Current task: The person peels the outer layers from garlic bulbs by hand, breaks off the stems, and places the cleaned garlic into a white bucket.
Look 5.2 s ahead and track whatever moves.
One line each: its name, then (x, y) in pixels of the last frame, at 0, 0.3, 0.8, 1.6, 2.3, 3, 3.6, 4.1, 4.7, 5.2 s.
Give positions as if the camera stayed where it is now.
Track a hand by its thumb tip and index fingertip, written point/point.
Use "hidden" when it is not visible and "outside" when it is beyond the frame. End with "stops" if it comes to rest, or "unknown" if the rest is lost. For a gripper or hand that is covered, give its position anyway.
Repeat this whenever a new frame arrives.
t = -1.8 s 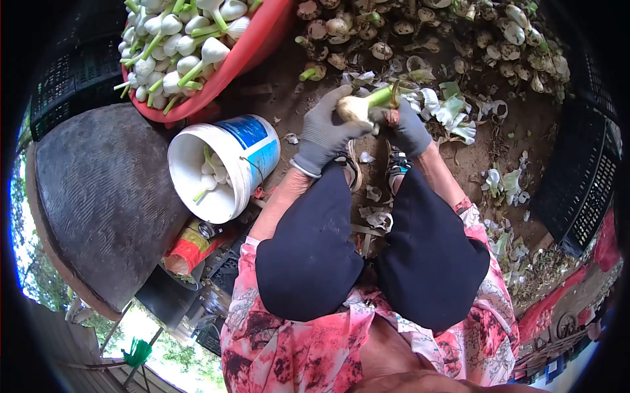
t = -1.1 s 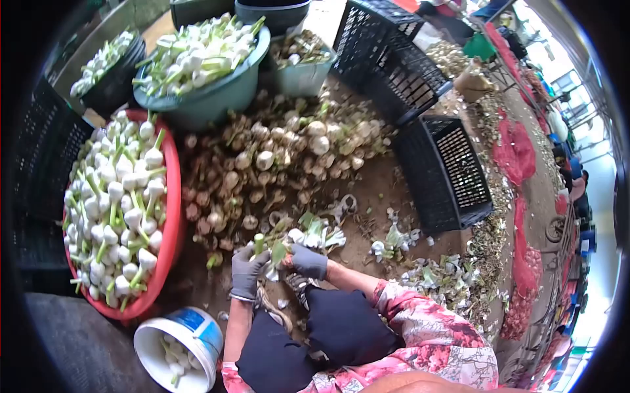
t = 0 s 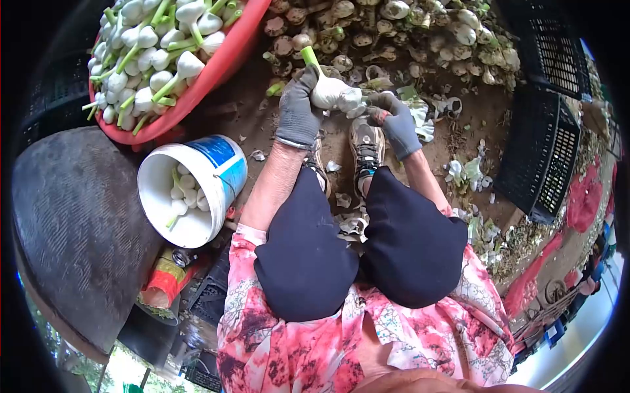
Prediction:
garlic bulb with green stem: (329, 92) (318, 90) (307, 84) (281, 117) hidden hidden hidden hidden hidden hidden
garlic bulb with green stem: hidden hidden hidden hidden (339, 113) (369, 121) (393, 146) (391, 126) (348, 115) (350, 114)
left hand: (307, 70)/(323, 70) (295, 68)/(315, 68) (281, 65)/(309, 65) (254, 101)/(273, 99) (373, 177)/(332, 64) (410, 204)/(366, 120) (377, 167)/(405, 131) (419, 168)/(381, 96) (317, 84)/(353, 97) (343, 93)/(351, 96)
right hand: (371, 107)/(367, 99) (368, 101)/(367, 96) (326, 111)/(325, 99) (388, 19)/(391, 8) (444, 86)/(401, 77) (418, 82)/(393, 82) (440, 136)/(411, 109) (436, 118)/(407, 115) (396, 129)/(382, 105) (382, 139)/(363, 128)

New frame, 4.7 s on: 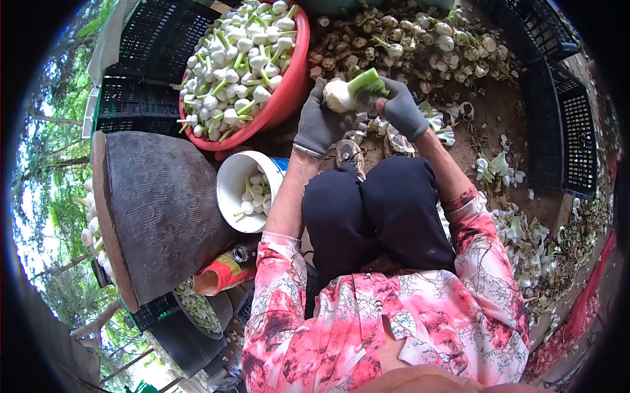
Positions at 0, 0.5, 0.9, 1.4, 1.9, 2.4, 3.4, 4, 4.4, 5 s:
garlic bulb with green stem: (341, 94) (346, 98) (342, 93) (349, 94) (337, 105) (346, 104) (327, 106) (325, 114) (233, 170) (159, 276)
left hand: (321, 81)/(341, 85) (335, 84)/(349, 91) (332, 90)/(347, 81) (331, 91)/(340, 83) (322, 87)/(331, 87) (356, 91)/(349, 91) (305, 89)/(318, 89) (311, 98)/(316, 96) (218, 153)/(223, 150) (146, 275)/(148, 265)
right hand: (372, 98)/(359, 87) (370, 110)/(356, 105) (365, 96)/(366, 91) (383, 94)/(374, 90) (401, 111)/(404, 101) (355, 109)/(362, 101) (367, 121)/(360, 114) (348, 134)/(329, 124) (175, 142)/(87, 116) unknown

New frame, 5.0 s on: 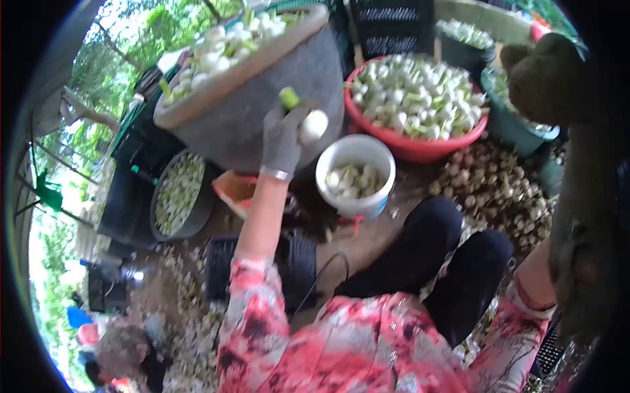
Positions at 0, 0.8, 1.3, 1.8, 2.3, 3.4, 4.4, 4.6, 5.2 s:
garlic bulb with green stem: (312, 124) (164, 81) hidden hidden hidden hidden hidden hidden hidden
garlic bulb with green stem: hidden hidden hidden (482, 171) (474, 195) (468, 198) (463, 197) (463, 189) (448, 189)
left hand: (310, 108)/(315, 107) (158, 67)/(152, 73) (181, 56)/(175, 62) (462, 195)/(460, 179) (484, 201)/(482, 181) (477, 190)/(473, 192) (471, 184)/(471, 184) (466, 172)/(472, 178) (451, 169)/(458, 178)

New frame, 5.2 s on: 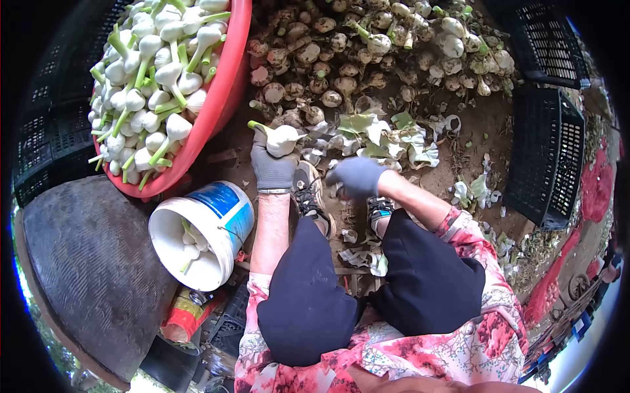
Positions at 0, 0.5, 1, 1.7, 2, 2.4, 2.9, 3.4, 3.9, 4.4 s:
garlic bulb with green stem: (282, 140) (259, 186) (64, 350) hidden hidden hidden hidden hidden hidden hidden
garlic bulb with green stem: (379, 44) hidden hidden (252, 116) (291, 160) (281, 190) (288, 185) (294, 172) (263, 155) (169, 263)
left hand: (255, 125)/(277, 119) (239, 180)/(245, 168) (67, 357)/(69, 352) (303, 296)/(193, 235) (325, 348)/(286, 261) (205, 291)/(331, 214) (282, 254)/(289, 194) (278, 178)/(291, 165) (212, 164)/(254, 144) (148, 273)/(148, 234)
right hand: (346, 186)/(333, 181) (362, 52)/(368, 44) (399, 100)/(396, 100) (212, 222)/(245, 193) (315, 254)/(292, 225) (342, 274)/(321, 236) (335, 203)/(317, 192) (340, 180)/(337, 177) (406, 180)/(392, 173) (397, 164)/(393, 136)

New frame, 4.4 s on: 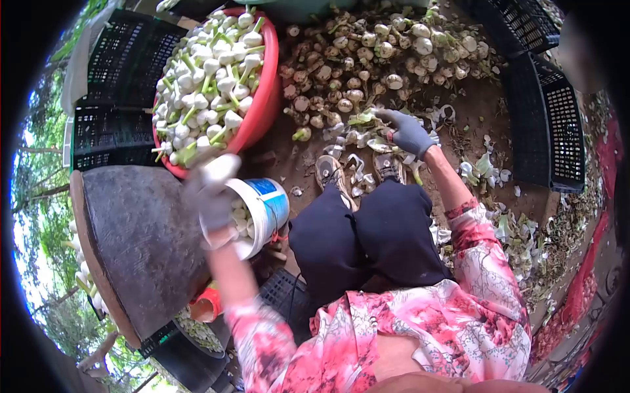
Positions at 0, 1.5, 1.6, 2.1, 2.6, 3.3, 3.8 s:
garlic bulb with green stem: hidden (352, 107) (348, 107) (355, 120) (361, 120) (356, 112) (349, 115)
left hand: (205, 168)/(212, 150) (363, 118)/(347, 89) (361, 119)/(344, 91) (364, 119)/(361, 102) (365, 122)/(357, 106) (346, 110)/(357, 106) (348, 103)/(350, 103)
right hand: (386, 132)/(379, 112) (353, 94)/(352, 97) (353, 95)/(352, 98) (367, 109)/(369, 111) (380, 114)/(375, 121) (373, 122)/(370, 115) (369, 122)/(368, 121)

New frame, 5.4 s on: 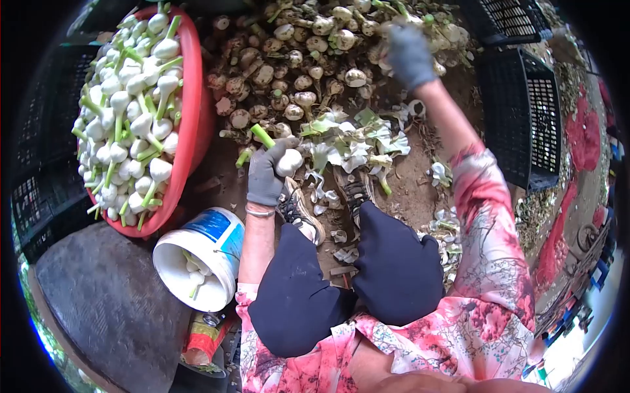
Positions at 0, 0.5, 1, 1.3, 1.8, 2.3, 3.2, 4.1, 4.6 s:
garlic bulb with green stem: (286, 160) (117, 351) hidden hidden hidden hidden hidden hidden hidden
garlic bulb with green stem: hidden hidden (256, 166) (246, 225) (266, 226) (269, 201) (284, 175) (286, 152) (193, 297)
left hand: (280, 143)/(291, 142) (109, 361)/(103, 348) (107, 300)/(90, 277) (261, 232)/(247, 192) (260, 252)/(264, 197) (234, 192)/(273, 172) (265, 162)/(274, 156) (263, 160)/(268, 150) (184, 304)/(176, 299)
right hand: (391, 42)/(385, 33) (402, 36)/(402, 25) (277, 174)/(254, 145) (256, 222)/(247, 197) (277, 204)/(274, 196) (282, 203)/(275, 189) (313, 170)/(311, 163) (306, 171)/(302, 154) (374, 63)/(383, 49)

